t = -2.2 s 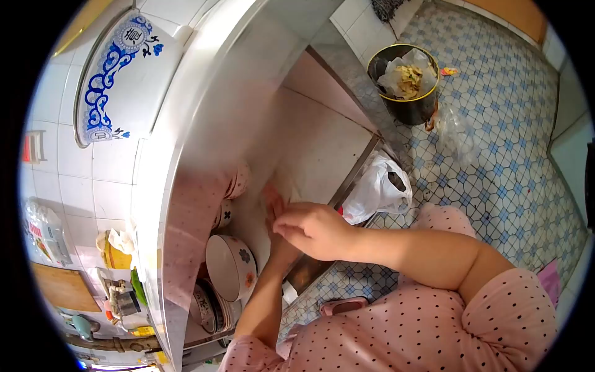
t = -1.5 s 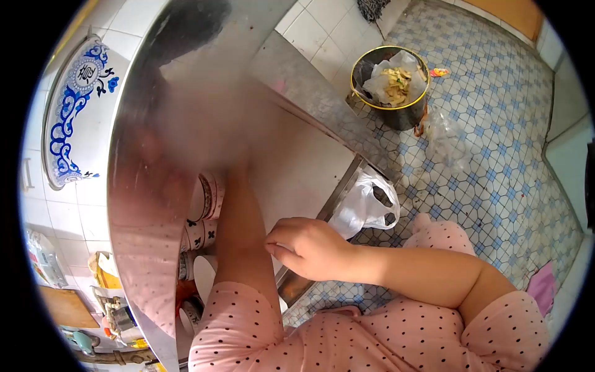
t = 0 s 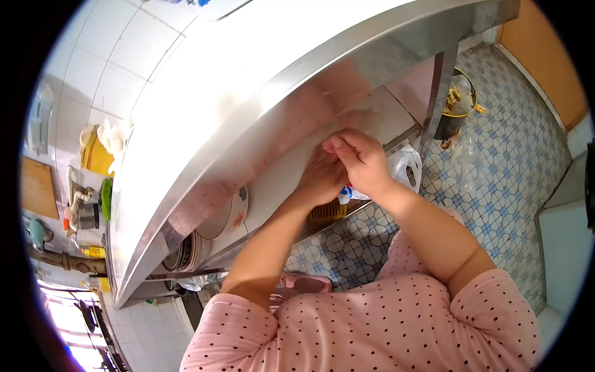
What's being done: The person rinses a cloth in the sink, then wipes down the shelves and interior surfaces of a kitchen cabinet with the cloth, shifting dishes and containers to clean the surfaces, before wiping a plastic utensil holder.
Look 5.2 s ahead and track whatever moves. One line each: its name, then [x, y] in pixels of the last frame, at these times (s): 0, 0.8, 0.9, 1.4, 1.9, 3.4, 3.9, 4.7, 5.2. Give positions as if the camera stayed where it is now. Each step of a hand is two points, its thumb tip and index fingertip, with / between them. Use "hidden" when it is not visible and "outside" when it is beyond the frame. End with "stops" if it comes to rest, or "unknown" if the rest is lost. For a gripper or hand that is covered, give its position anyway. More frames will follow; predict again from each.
white and pink cloth: [346, 128] [323, 152] [320, 156] [304, 172] [304, 172] [304, 172] [292, 187] [279, 204] [263, 212]
white tile with dark flower print: hidden hidden hidden hidden hidden [359, 101] [351, 92] [350, 105] [350, 105]
left hand: [349, 173]/[352, 150] [310, 149]/[299, 130] [295, 143]/[283, 129] [211, 142]/[221, 134] [192, 110]/[200, 103] [335, 135]/[333, 139] [331, 118]/[333, 122] [289, 193]/[272, 173] [287, 195]/[271, 176]
right hand: [333, 142]/[329, 144] [325, 142]/[323, 146] [318, 147]/[316, 151] [306, 145]/[308, 158] [303, 151]/[304, 157] [330, 221]/[337, 215] [329, 214]/[333, 210] [297, 186]/[294, 165] [265, 96]/[276, 98]

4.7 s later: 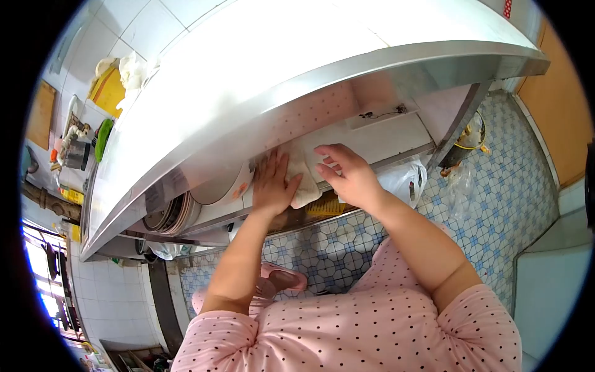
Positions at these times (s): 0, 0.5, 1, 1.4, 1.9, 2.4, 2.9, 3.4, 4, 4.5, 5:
white and pink cloth: [296, 181] [280, 185] [261, 187] [264, 186] [268, 188] [256, 187] [297, 189] [326, 155] [353, 124] [332, 126] [314, 127]
left hand: [299, 177]/[285, 154] [296, 178]/[284, 156] [294, 178]/[281, 157] [296, 179]/[284, 158] [294, 179]/[282, 170] [293, 178]/[279, 158] [301, 184]/[291, 161] [314, 101]/[311, 88] [331, 148]/[332, 126] [297, 94]/[292, 85] [300, 148]/[301, 130]
right hand: [317, 168]/[319, 148] [298, 78]/[305, 84] [319, 65]/[323, 68] [372, 37]/[373, 40] [418, 79]/[417, 81] [399, 55]/[397, 56] [329, 145]/[328, 136] [324, 194]/[323, 182] [327, 192]/[326, 191] [318, 185]/[317, 174] [323, 183]/[320, 178]

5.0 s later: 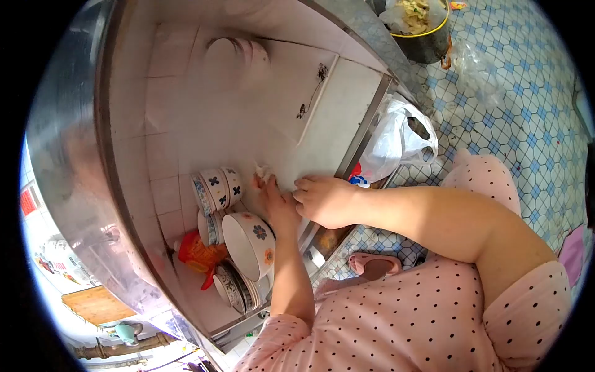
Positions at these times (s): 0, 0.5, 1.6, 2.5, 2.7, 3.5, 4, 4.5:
white and pink cloth: [264, 177] [264, 151] [264, 166] [261, 155] [252, 159] [265, 148] [264, 142] [263, 136]
left hand: [281, 188]/[270, 172] [268, 128]/[257, 118] [259, 129]/[254, 126] [259, 141]/[252, 138] [250, 134]/[244, 134] [270, 140]/[261, 132] [243, 116]/[239, 110] [262, 118]/[253, 114]
right hand: [314, 212]/[311, 207] [300, 199]/[301, 192] [303, 199]/[302, 193] [301, 199]/[300, 194] [303, 200]/[303, 195] [304, 200]/[301, 195] [305, 202]/[302, 195] [311, 207]/[306, 202]

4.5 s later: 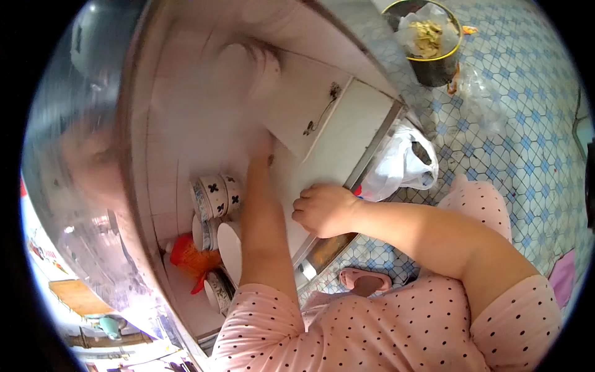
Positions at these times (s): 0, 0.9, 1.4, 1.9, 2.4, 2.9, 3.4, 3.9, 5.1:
white and pink cloth: [268, 149] [264, 220] [264, 220] [264, 220] [264, 220] [264, 220] [264, 220] [264, 220] hidden
stack of bowls with dark clover pattern: [216, 195] [229, 214] hidden hidden hidden hidden hidden [269, 97] [275, 83]
left hand: [266, 129]/[258, 124] [211, 203]/[220, 194] [196, 206]/[219, 200] [199, 206]/[214, 196] [199, 201]/[210, 190] [201, 194]/[212, 182] [193, 190]/[210, 167] [235, 123]/[260, 97] [231, 100]/[264, 85]
right hand: [310, 224]/[306, 219] [296, 214]/[294, 212] [292, 213]/[293, 211] [284, 216]/[285, 213] [238, 188]/[241, 163] [206, 182]/[217, 161] [217, 187]/[228, 140] [275, 89]/[281, 57] [291, 74]/[286, 56]

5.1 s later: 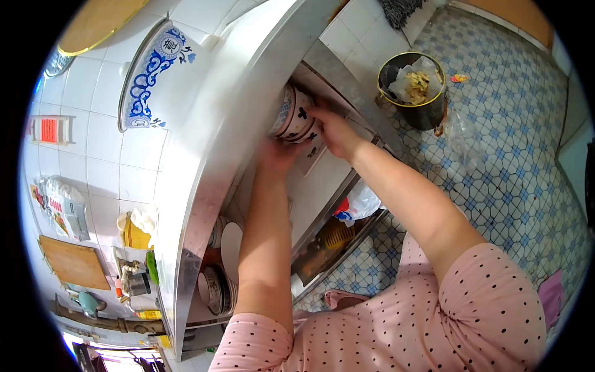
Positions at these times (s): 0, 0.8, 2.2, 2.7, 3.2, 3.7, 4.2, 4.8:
white and pink cloth: hidden [268, 214] [279, 211] [280, 209] [281, 208] [277, 220] [273, 231] hidden
left hand: [262, 120]/[285, 115] [287, 209]/[276, 195] [297, 224]/[287, 210] [257, 166]/[251, 156] [291, 235]/[291, 216] [263, 172]/[261, 158] [275, 243]/[269, 227] [257, 170]/[253, 163]
right hand: [306, 109]/[304, 96] [281, 195]/[279, 186] [314, 236]/[312, 234] [317, 238]/[313, 232] [321, 240]/[313, 233] [314, 238]/[311, 231] [302, 233]/[307, 230] [315, 231]/[319, 227]

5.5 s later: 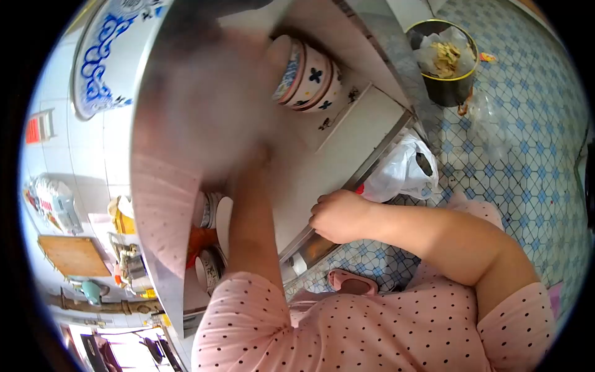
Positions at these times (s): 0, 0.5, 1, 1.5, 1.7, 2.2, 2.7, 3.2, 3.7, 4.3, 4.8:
white and pink cloth: hidden [284, 161] [277, 248] [268, 262] [275, 265] [272, 240] [282, 271] [269, 281] [262, 286] [259, 284] [259, 292]
large white bowl with flowers: [227, 225] [227, 225] [227, 225] [227, 225] [227, 225] [227, 225] [232, 255] [228, 237] [233, 164] [243, 139] [237, 153]
left hand: [262, 144]/[255, 134] [299, 184]/[295, 163] [272, 246]/[272, 232] [277, 282]/[272, 260] [268, 272]/[262, 254] [297, 258]/[288, 240] [277, 280]/[282, 273] [269, 289]/[269, 281] [266, 293]/[265, 287] [266, 292]/[263, 287] [265, 300]/[261, 294]
right hand: [328, 229]/[330, 225] [320, 222]/[325, 218] [319, 206]/[322, 203] [322, 199]/[327, 197] [320, 199]/[324, 197] [314, 198]/[316, 195] [238, 236]/[250, 211] [242, 227]/[247, 220] [246, 155]/[254, 153] [257, 131]/[261, 129] [246, 143]/[251, 139]

